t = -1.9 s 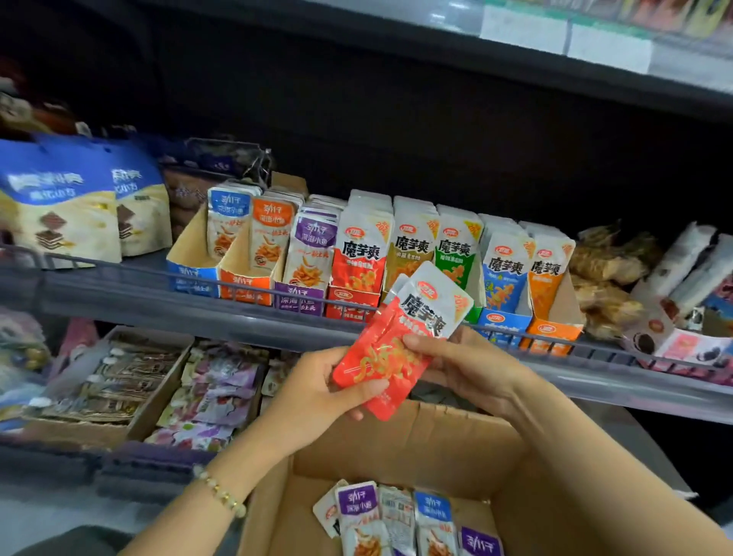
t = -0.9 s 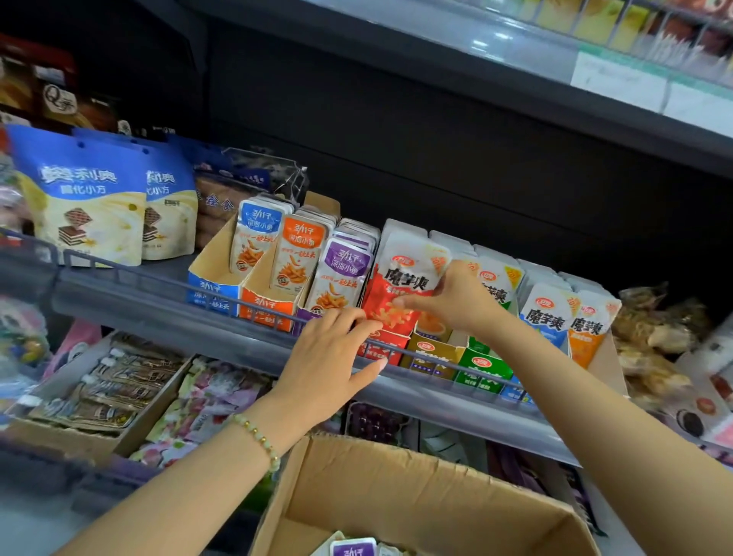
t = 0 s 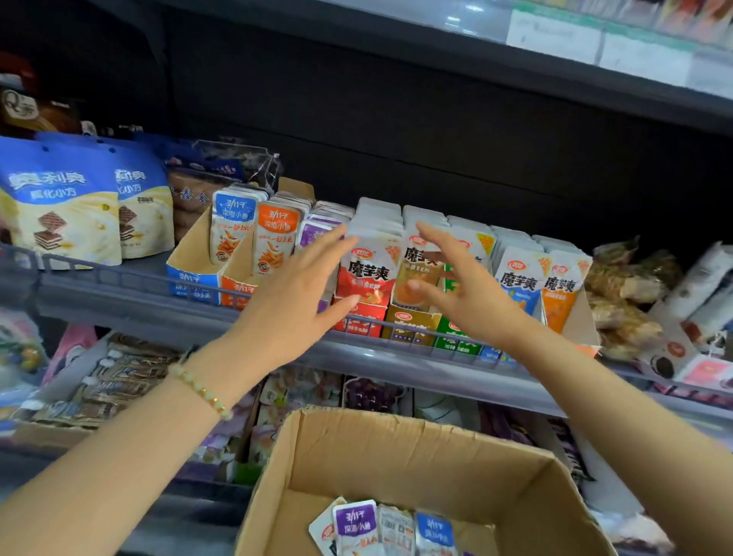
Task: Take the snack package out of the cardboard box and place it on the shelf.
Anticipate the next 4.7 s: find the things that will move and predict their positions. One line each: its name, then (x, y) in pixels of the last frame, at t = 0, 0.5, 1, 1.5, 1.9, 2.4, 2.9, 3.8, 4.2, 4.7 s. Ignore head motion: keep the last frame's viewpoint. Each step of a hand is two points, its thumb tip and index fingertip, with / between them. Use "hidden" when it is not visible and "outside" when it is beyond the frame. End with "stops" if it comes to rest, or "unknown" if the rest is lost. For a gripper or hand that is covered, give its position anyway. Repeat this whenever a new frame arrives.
purple fish snack packets: (359, 531) outside outside (369, 518) (330, 491) (346, 495) (318, 484) (371, 499) (366, 517) (392, 481)
left hand: (364, 294)/(362, 227) outside/(377, 513) outside/(361, 492) (368, 509)/(359, 494) (320, 447)/(325, 435) (337, 484)/(340, 477) (312, 470)/(316, 466) (379, 511)/(371, 457) (380, 531)/(371, 459) (375, 494)/(371, 464)
right hand: (407, 281)/(415, 221) outside outside outside (452, 524)/(439, 523) (407, 500)/(404, 496) outside/(350, 531) (375, 462)/(377, 440) (373, 490)/(371, 443) (405, 456)/(399, 438)

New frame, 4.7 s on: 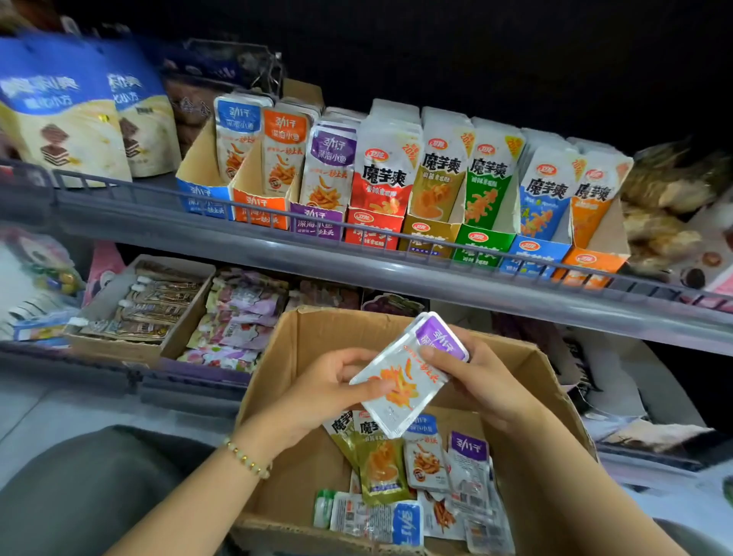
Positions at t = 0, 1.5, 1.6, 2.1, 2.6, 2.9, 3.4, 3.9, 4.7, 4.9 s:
purple fish snack packets: (409, 374) (317, 165) (313, 167) (324, 172) stops
olive-gold konjac snack packets: (377, 452) (377, 452) (377, 452) (377, 452) (377, 452) (377, 452) (379, 447) (392, 462) (366, 388) (400, 400)
blue fish snack packets: (426, 453) (426, 453) (426, 453) (426, 453) (426, 453) (426, 453) (430, 451) (438, 497) stops
left hand: (393, 385)/(389, 362) (298, 198)/(300, 196) (297, 198)/(299, 195) (297, 199)/(299, 198) (295, 234)/(299, 215) (322, 339)/(334, 306) (370, 425)/(346, 407) (384, 449)/(363, 409) (361, 347)/(372, 348) (391, 343)/(404, 344)
right hand: (421, 353)/(415, 341) (314, 166)/(321, 128) (313, 164)/(319, 128) (316, 163)/(326, 147) (284, 100)/(277, 81) (373, 302)/(356, 267) (422, 468)/(424, 440) (409, 453)/(430, 423) (441, 351)/(432, 349) (407, 357)/(389, 351)

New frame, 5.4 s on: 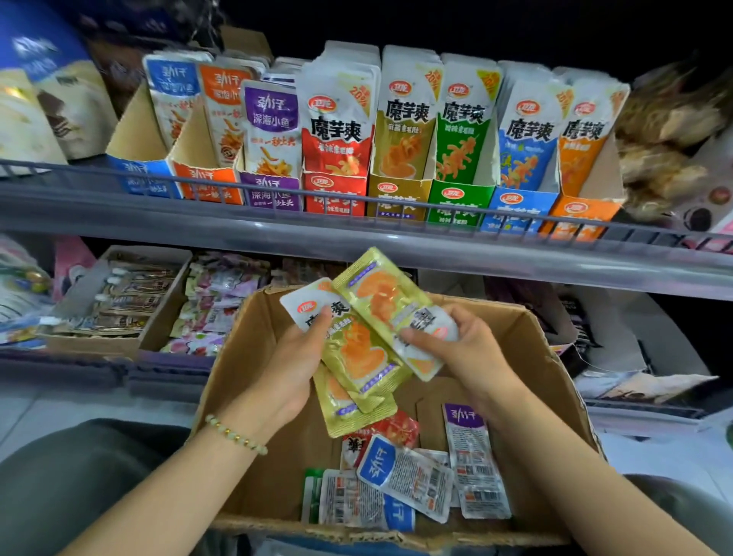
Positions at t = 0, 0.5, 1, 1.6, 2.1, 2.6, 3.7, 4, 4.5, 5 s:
olive-gold konjac snack packets: (354, 344) (368, 417) (390, 336) (412, 301) (458, 119) (447, 63) (400, 133) stops
red konjac snack packets: (384, 433) (384, 433) (384, 433) (384, 433) (384, 433) (384, 433) (384, 433) (384, 433) (415, 491) (334, 459)
left hand: (337, 305)/(350, 307) (389, 362)/(399, 369) (393, 345)/(385, 326) (398, 327)/(394, 279) (403, 175)/(397, 135) (394, 167)/(401, 151) (374, 303)/(381, 283) (363, 395)/(355, 383) (386, 457)/(382, 447) (322, 387)/(319, 393)
right hand: (401, 339)/(418, 323) (395, 402)/(411, 347) (396, 331)/(385, 318) (418, 316)/(440, 226) (474, 138)/(506, 59) (461, 69)/outside (421, 278)/(412, 272) (403, 437)/(410, 396) (395, 430)/(401, 424) (387, 435)/(396, 387)

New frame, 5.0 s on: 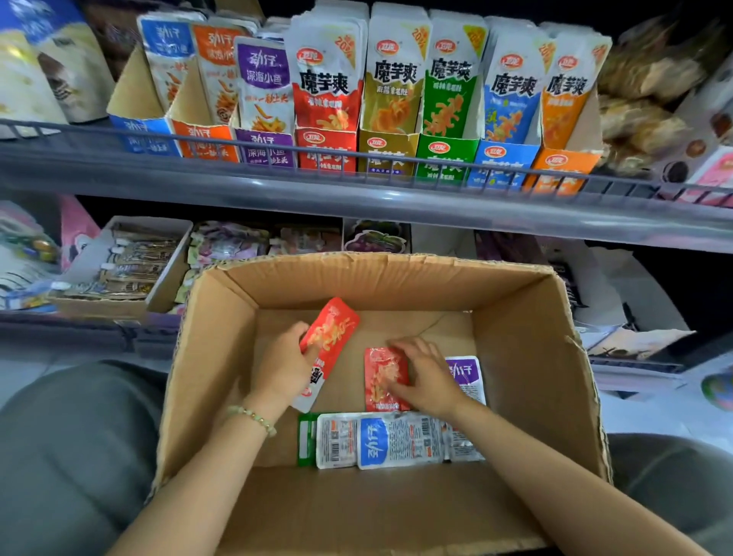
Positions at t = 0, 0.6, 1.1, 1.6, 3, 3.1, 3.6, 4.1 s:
red konjac snack packets: (323, 350) (326, 343) (373, 353) (383, 288) (353, 33) (346, 45) (321, 60) (323, 81)
left hand: (319, 337)/(317, 342) (328, 325)/(328, 335) (373, 381)/(374, 351) (377, 313)/(375, 299) (341, 163)/(322, 129) (344, 164)/(324, 133) (335, 146)/(313, 116) (311, 85)/(296, 78)
right hand: (381, 381)/(389, 340) (419, 326)/(416, 315) (389, 351)/(388, 319) (396, 321)/(395, 308) (365, 64)/(374, 42) (358, 80)/(362, 57) (324, 84)/(330, 65) (331, 89)/(353, 86)

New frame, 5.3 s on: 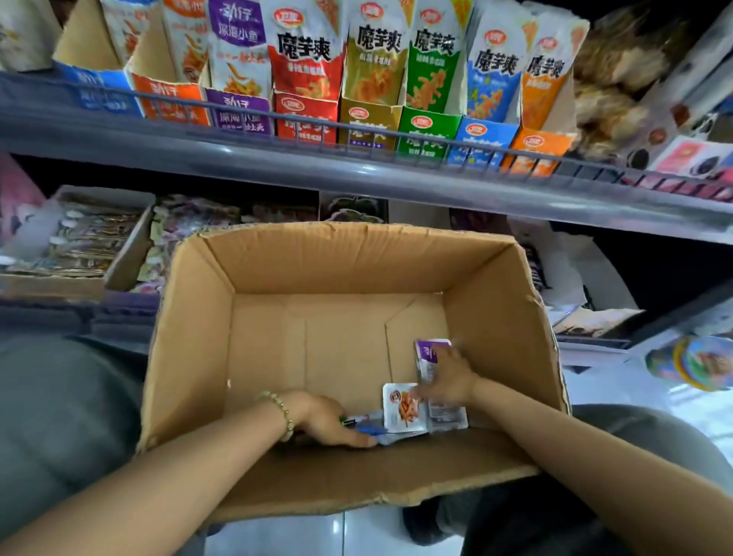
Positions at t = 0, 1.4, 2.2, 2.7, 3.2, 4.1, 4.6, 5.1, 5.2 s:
blue fish snack packets: (378, 431) (396, 311) (328, 310) (333, 322) (365, 312) (323, 267) (324, 268) (335, 261) (368, 280)
green konjac snack packet: (353, 422) (337, 329) (314, 392) stops
purple fish snack packet: (440, 384) (428, 394) (384, 386) (361, 392) stops
left hand: (376, 441)/(342, 436) (357, 292)/(345, 292) (334, 323)/(347, 315) (335, 297)/(343, 312) (361, 289)/(371, 307) (335, 308)/(344, 271) (327, 262)/(347, 271) (337, 262)/(350, 271) (360, 277)/(370, 273)
right hand: (405, 391)/(429, 348) (404, 303)/(406, 302) (396, 353)/(386, 345) (427, 422)/(432, 401) (398, 304)/(393, 301) (364, 412)/(372, 378) (410, 275)/(410, 291) (394, 261)/(395, 252) (392, 253)/(384, 248)

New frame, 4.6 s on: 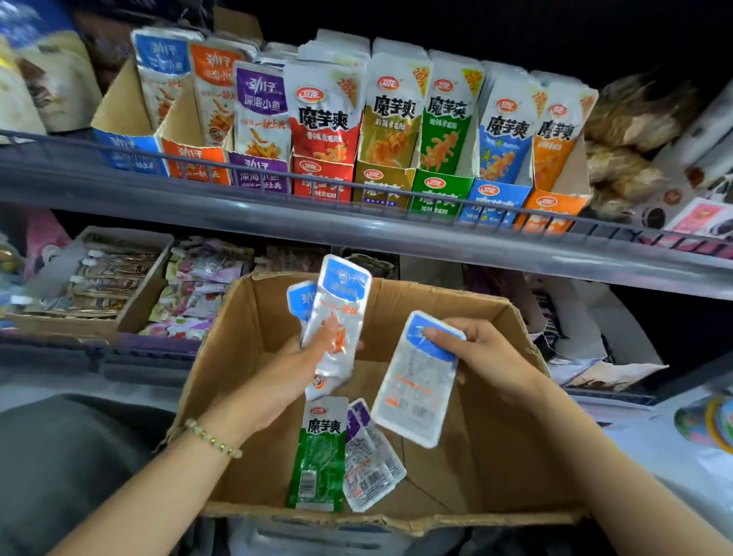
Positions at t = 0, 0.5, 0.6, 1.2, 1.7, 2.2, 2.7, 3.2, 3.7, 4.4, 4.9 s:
blue fish snack packets: (334, 327) (344, 319) (378, 342) (366, 356) (365, 367) (354, 290) outside (135, 49) (148, 88) stops
left hand: (338, 321)/(358, 328) (348, 318)/(360, 325) (370, 336)/(381, 331) (378, 362)/(387, 365) (387, 387)/(392, 383) (353, 307)/(347, 273) (54, 11)/(89, 12) (116, 111)/(100, 78) (105, 104)/(89, 59) (90, 95)/(79, 62) (225, 324)/(208, 267)
right hand: (422, 333)/(422, 350) (406, 317)/(407, 308) (404, 310)/(396, 304) (369, 336)/(383, 297) (366, 360)/(367, 303) (360, 286)/(364, 242) outside (128, 40)/outside (146, 80)/(131, 18) (116, 31)/outside (262, 298)/(255, 259)

